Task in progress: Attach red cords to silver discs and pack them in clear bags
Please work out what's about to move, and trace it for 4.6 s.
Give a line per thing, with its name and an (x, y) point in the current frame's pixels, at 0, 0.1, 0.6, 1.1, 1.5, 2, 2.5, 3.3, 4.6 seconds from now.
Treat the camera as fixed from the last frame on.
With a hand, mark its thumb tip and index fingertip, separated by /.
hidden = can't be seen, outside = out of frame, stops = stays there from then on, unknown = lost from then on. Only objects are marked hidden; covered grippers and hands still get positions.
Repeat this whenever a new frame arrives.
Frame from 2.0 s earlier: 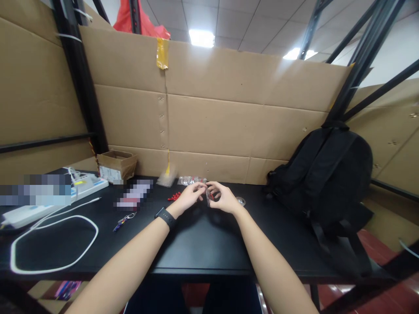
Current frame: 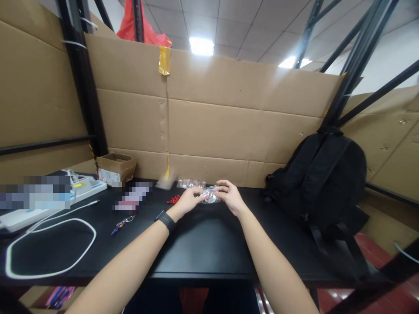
clear plastic bag: (209, 194) (209, 195) (224, 188) (228, 191) stops
silver disc: (207, 194) (206, 194) (205, 205) (205, 196) (205, 195) (207, 194) (207, 194) (237, 203) hidden
silver disc: (209, 196) (207, 196) (205, 208) (199, 201) stops
short red cord: hidden hidden (207, 206) (206, 198) (207, 197) (208, 194) (203, 194) (178, 196) hidden
left hand: (209, 196)/(209, 196) (208, 197)/(208, 198) (205, 201)/(202, 205) (202, 192)/(204, 198) (205, 191)/(205, 198) (206, 194)/(206, 200) (203, 197)/(202, 201) (178, 196)/(179, 196) (199, 202)/(203, 199)
right hand: (215, 194)/(217, 184) (216, 194)/(218, 184) (233, 191)/(234, 185) (204, 207)/(205, 190) (203, 203)/(205, 190) (205, 201)/(207, 189) (206, 203)/(205, 193) (238, 208)/(237, 203) (210, 207)/(210, 193)

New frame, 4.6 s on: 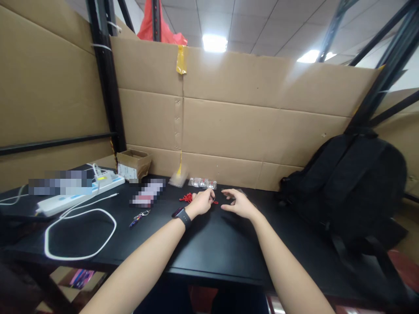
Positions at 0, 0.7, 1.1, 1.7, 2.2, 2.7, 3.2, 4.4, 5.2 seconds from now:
clear plastic bag: (247, 193) (247, 193) (247, 193) (247, 193) (247, 193) (235, 192) (223, 194) (241, 190) (234, 192)
silver disc: (213, 200) (224, 200) (223, 198) (253, 196) (250, 206) hidden hidden hidden hidden
short red cord: (215, 202) (222, 198) (220, 195) (195, 190) (192, 197) hidden hidden hidden hidden
left hand: (210, 202)/(214, 198) (223, 199)/(219, 192) (218, 197)/(221, 191) (191, 189)/(194, 187) (190, 194)/(194, 195) (196, 189)/(198, 191) (220, 190)/(213, 176) (218, 195)/(218, 178) (221, 204)/(217, 177)
right hand: (222, 208)/(222, 192) (219, 213)/(219, 198) (220, 212)/(219, 199) (250, 200)/(253, 196) (250, 212)/(250, 203) (229, 204)/(228, 199) (226, 191)/(226, 185) (227, 198)/(227, 176) (227, 194)/(232, 175)

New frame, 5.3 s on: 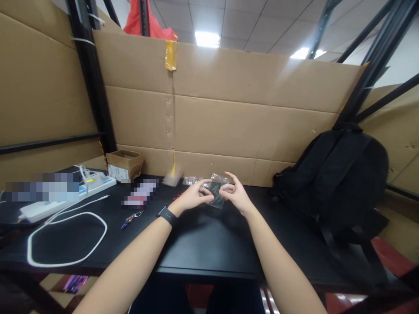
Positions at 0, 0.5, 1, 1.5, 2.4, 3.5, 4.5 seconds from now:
clear plastic bag: (217, 191) (211, 187) (175, 177) (176, 179) hidden hidden hidden
clear plastic bag: (206, 183) (206, 183) (206, 183) (206, 183) (195, 181) (213, 192) (218, 208)
silver disc: hidden hidden hidden hidden hidden (213, 195) (220, 204)
silver disc: hidden hidden hidden hidden hidden (212, 196) (217, 207)
left hand: (214, 199)/(213, 181) (206, 189)/(209, 175) (171, 172)/(171, 171) (170, 187)/(176, 182) (175, 186)/(176, 178) (212, 188)/(211, 184) (211, 205)/(217, 191)
right hand: (220, 192)/(225, 173) (225, 187)/(230, 173) (224, 189)/(225, 178) (223, 192)/(220, 187) (198, 188)/(193, 178) (214, 189)/(217, 184) (219, 195)/(223, 183)

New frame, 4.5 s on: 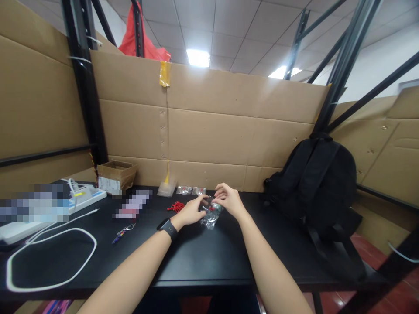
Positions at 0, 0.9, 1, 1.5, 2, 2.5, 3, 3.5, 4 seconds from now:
clear plastic bag: (211, 215) (207, 197) (207, 198) (209, 192) (208, 196) (205, 202) (202, 198) (206, 197) (171, 178)
silver disc: (213, 210) (204, 222) stops
silver disc: (210, 214) (199, 223) stops
left hand: (205, 212)/(210, 198) (207, 196)/(207, 191) (207, 197)/(206, 191) (205, 198)/(209, 193) (206, 202)/(204, 180) (201, 199)/(203, 187) (197, 193)/(197, 182) (202, 204)/(205, 204) (172, 178)/(172, 178)
right hand: (212, 202)/(216, 190) (211, 196)/(212, 195) (211, 197)/(212, 190) (213, 194)/(214, 195) (216, 198)/(218, 176) (212, 203)/(210, 189) (210, 202)/(211, 189) (214, 196)/(216, 188) (221, 185)/(220, 185)

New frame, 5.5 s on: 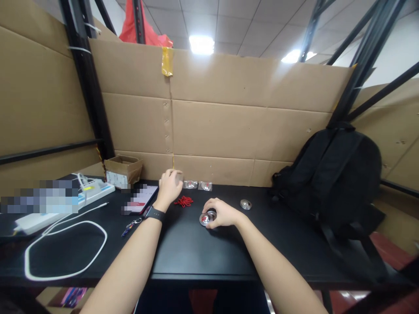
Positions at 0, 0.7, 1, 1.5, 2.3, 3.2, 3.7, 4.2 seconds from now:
silver disc: (211, 214) (214, 192) (221, 189) (245, 202) (248, 205) (248, 205) hidden hidden
silver disc: (205, 220) (205, 220) (205, 220) (205, 220) (215, 195) (216, 198) (222, 195) (246, 203)
short red cord: hidden (212, 192) (194, 191) (190, 198) hidden hidden hidden hidden
short red cord: (206, 220) (206, 220) (206, 220) (206, 220) (219, 200) (218, 199) (212, 196) (187, 202)
left hand: (180, 181)/(182, 174) (213, 197)/(211, 194) (193, 192)/(194, 194) (192, 197)/(194, 194) (209, 199)/(210, 201) (208, 198)/(211, 197) (208, 196)/(211, 197) (186, 198)/(187, 200)
right hand: (208, 229)/(203, 216) (210, 201)/(211, 191) (218, 194)/(220, 187) (246, 207)/(245, 200) (213, 218)/(210, 195) (210, 208)/(209, 195) (215, 202)/(215, 190) (246, 210)/(245, 200)

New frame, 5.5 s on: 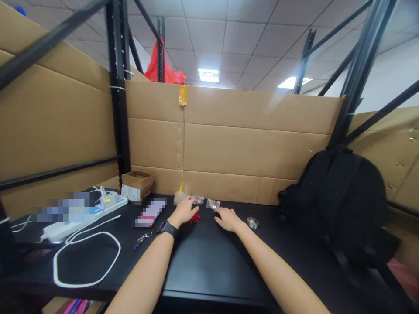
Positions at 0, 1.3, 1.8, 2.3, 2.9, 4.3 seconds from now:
clear plastic bag: (213, 205) (220, 207) (224, 205) (222, 203) (221, 207) (241, 212)
pair of silver discs: (213, 205) hidden (225, 206) (223, 204) (220, 207) (219, 215)
left hand: (198, 208)/(199, 204) (218, 213)/(220, 203) (217, 211)/(219, 211) (212, 205)/(215, 204) (218, 210)/(217, 207) (219, 212)/(216, 215)
right hand: (216, 218)/(214, 212) (221, 211)/(223, 206) (229, 201)/(227, 203) (228, 201)/(227, 200) (225, 203)/(223, 202) (220, 224)/(216, 213)

